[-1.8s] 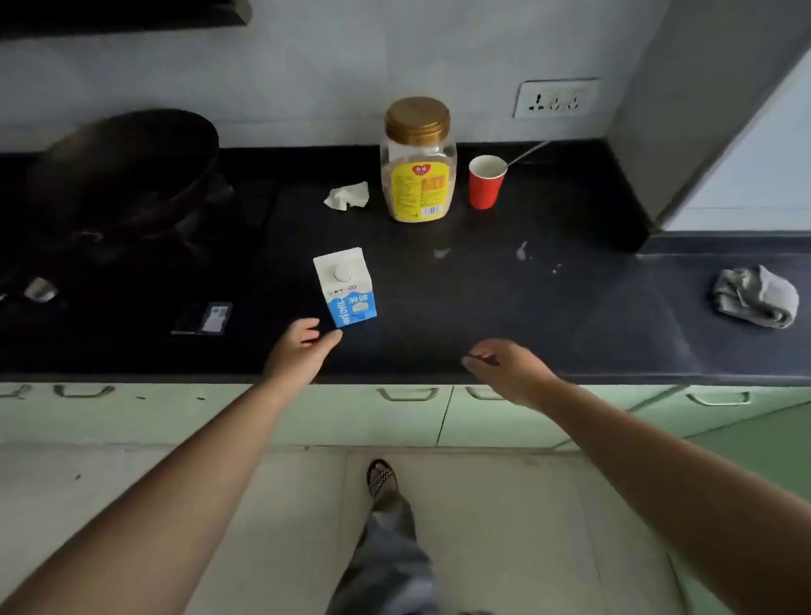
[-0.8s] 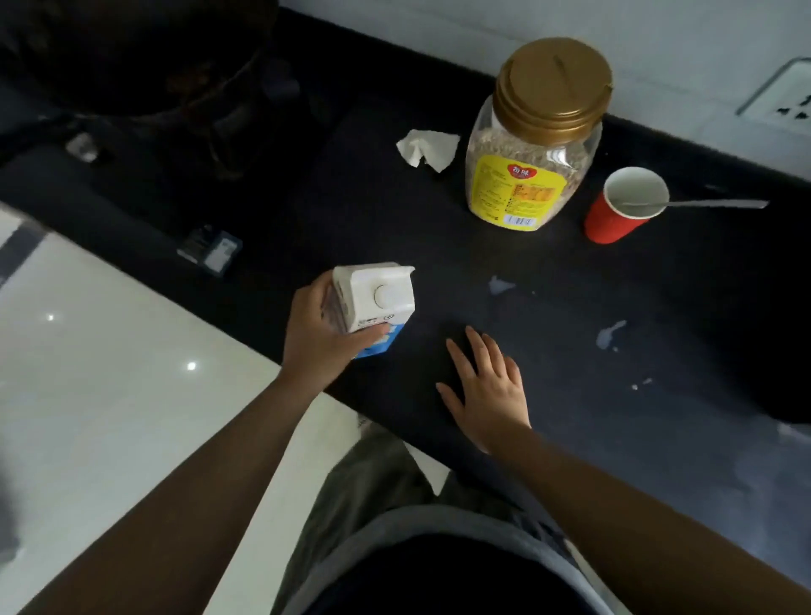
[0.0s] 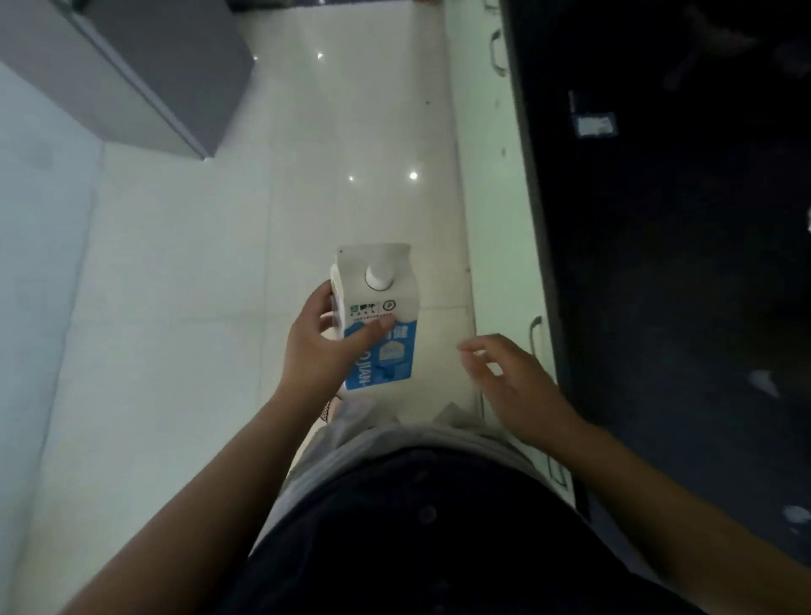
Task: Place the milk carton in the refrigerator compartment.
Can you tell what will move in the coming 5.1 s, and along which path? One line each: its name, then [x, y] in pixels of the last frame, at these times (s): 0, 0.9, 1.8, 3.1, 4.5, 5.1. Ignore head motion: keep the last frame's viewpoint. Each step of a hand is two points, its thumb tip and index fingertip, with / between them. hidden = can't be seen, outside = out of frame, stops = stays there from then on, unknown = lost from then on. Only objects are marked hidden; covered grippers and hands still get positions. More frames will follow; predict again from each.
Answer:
blue and white milk carton: [376, 317] outside outside outside outside outside
left hand: [389, 319]/[360, 284] outside outside outside outside outside
right hand: [462, 353]/[453, 348] outside outside outside outside outside

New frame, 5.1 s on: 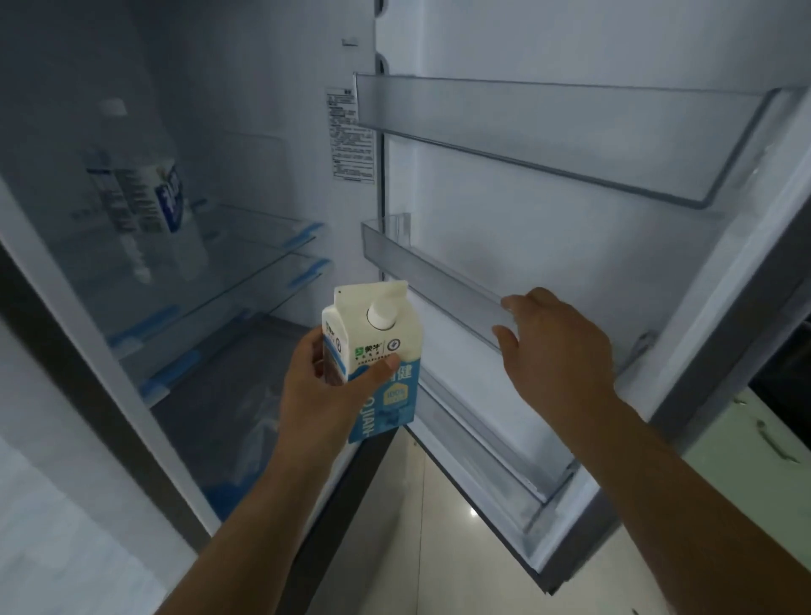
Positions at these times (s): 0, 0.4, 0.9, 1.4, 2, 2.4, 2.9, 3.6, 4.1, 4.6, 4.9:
blue and white milk carton: [375, 361] [354, 287] [303, 247] [265, 208] [261, 209] [249, 202] stops
gray refrigerator door: [577, 266] [519, 219] [466, 196] [479, 233] [479, 233] [479, 233] [479, 233] [479, 233] [479, 233] [479, 233] [633, 311]
left hand: [392, 362]/[349, 327] [369, 288]/[334, 263] [317, 243]/[285, 225] [281, 205]/[245, 193] [274, 209]/[248, 197] [264, 204]/[236, 188] [277, 255]/[250, 240] [326, 301]/[306, 274] [607, 305]/[585, 287] [556, 329]/[547, 309] [502, 414]/[474, 362]
right hand: [496, 314]/[502, 291] [430, 259]/[433, 244] [395, 234]/[392, 229] [374, 225]/[371, 218] [373, 231]/[370, 219] [368, 230]/[366, 217] [377, 231]/[371, 221] [447, 270]/[446, 231] [721, 351]/[692, 310] [810, 334]/outside [690, 388]/[724, 334]

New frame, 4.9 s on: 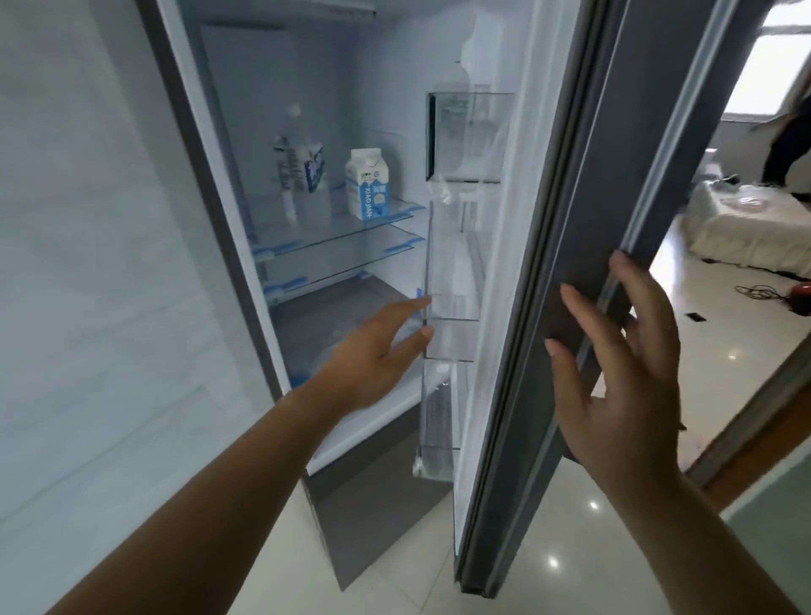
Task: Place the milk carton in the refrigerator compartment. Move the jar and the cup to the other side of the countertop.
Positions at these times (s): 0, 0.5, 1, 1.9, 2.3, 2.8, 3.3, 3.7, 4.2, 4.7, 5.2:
gray refrigerator door: [558, 279] [374, 232] [346, 202] [315, 351] stops
left hand: [427, 326]/[432, 295] [269, 327]/[271, 286] [261, 291]/[236, 256] [236, 529]/[203, 521] outside unknown
right hand: [555, 334]/[569, 286] [303, 299]/[330, 238] [281, 268]/[289, 220] [256, 482]/[240, 487] outside unknown

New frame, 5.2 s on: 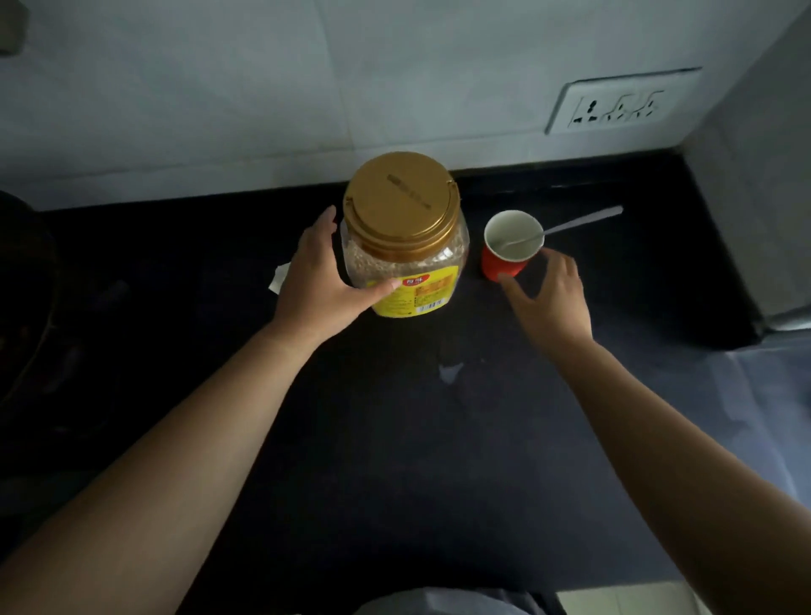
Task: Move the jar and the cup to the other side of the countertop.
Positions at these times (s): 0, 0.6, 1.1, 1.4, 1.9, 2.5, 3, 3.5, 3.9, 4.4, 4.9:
oat jar with gold lid and yellow label: [405, 237] [403, 239] [407, 239] [413, 238] [406, 249] [261, 493] outside outside outside outside outside
red paper cup: [509, 245] [505, 237] [525, 250] [546, 272] [548, 270] [418, 442] outside outside outside outside outside
metal spoon: [561, 227] [552, 217] [583, 225] [613, 242] [622, 240] [459, 418] outside outside outside outside outside
left hand: [400, 280]/[342, 209] [422, 252]/[406, 218] [420, 227]/[399, 224] [434, 203]/[425, 207] [419, 165]/[404, 171] [151, 517]/[169, 532] outside outside outside outside outside
right hand: [503, 274]/[543, 246] [483, 253]/[525, 219] [504, 271]/[549, 225] [525, 297]/[578, 237] [525, 299]/[580, 237] [404, 521]/[421, 410] outside outside outside outside outside

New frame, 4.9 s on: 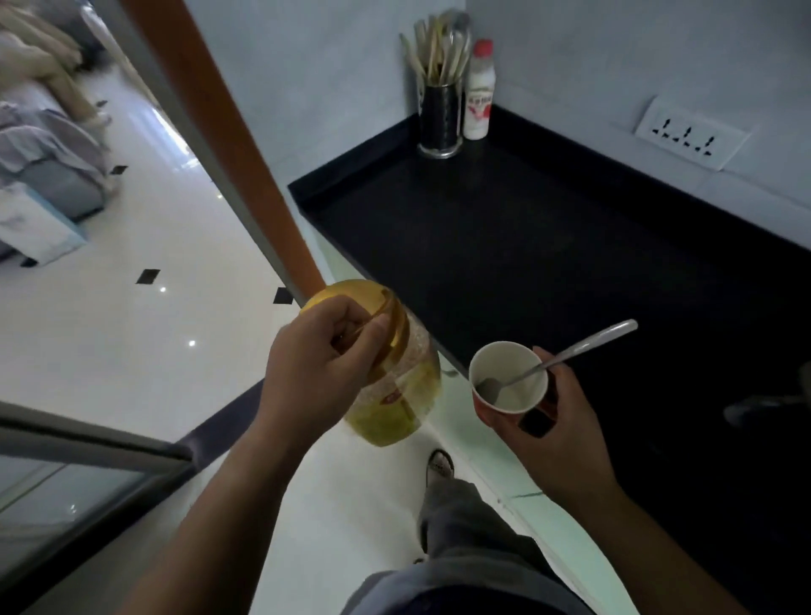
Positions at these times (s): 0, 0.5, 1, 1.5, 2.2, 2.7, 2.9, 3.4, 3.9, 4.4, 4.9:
oat jar with gold lid and yellow label: [383, 365] [414, 210] [466, 155] [508, 125] [515, 132] stops
red paper cup: [508, 380] [492, 206] [515, 152] [525, 151] [552, 145] [554, 156] stops
metal spoon: [558, 358] [527, 177] [549, 126] [555, 129] [580, 124] [580, 142] [581, 135] [591, 74] [527, 18] [419, 3] outside
left hand: [384, 309]/[379, 327] [428, 123]/[424, 125] [484, 65]/[476, 72] [521, 39]/[518, 43] [520, 66]/[512, 74] [521, 76]/[521, 77] [524, 74]/[523, 75] [522, 72]/[525, 71] [480, 48]/[488, 37] [404, 5]/[408, 1] outside
right hand: [478, 417]/[522, 353] [467, 211]/[505, 178] [488, 150]/[535, 121] [497, 146]/[546, 124] [526, 138]/[570, 122] [531, 148]/[574, 144] [548, 136]/[580, 137] [605, 63]/[601, 64] [547, 3]/[541, 2] [484, 61]/[499, 49] [492, 76]/[506, 55]

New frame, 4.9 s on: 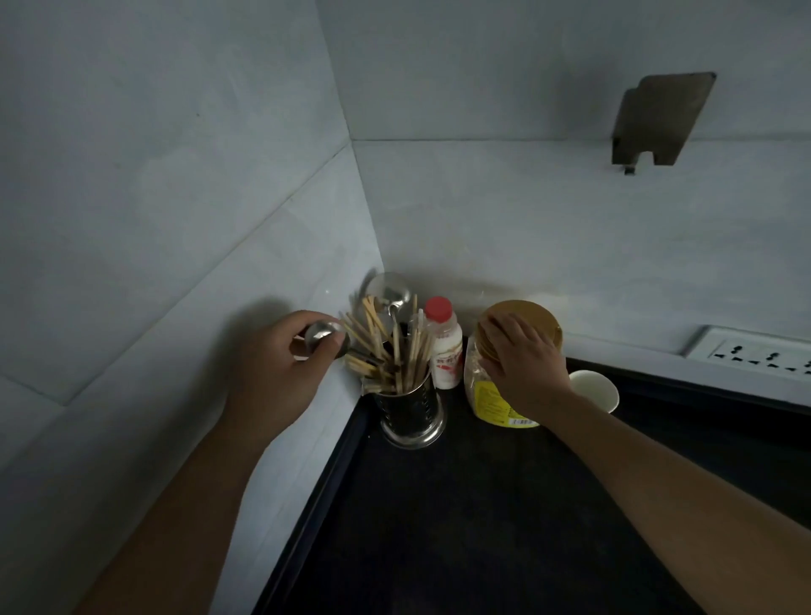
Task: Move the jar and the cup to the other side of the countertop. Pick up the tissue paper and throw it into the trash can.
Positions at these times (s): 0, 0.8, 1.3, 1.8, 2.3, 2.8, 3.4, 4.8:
metal spoon: [355, 350] [401, 362] [410, 356] hidden hidden hidden hidden hidden
left hand: [339, 333]/[346, 331] [417, 381]/[422, 354] [421, 360]/[420, 345] [447, 434]/[434, 406] outside outside unknown
right hand: [483, 358]/[484, 321] [486, 365]/[484, 329] [480, 364]/[484, 328] [558, 468]/[559, 422] outside outside unknown

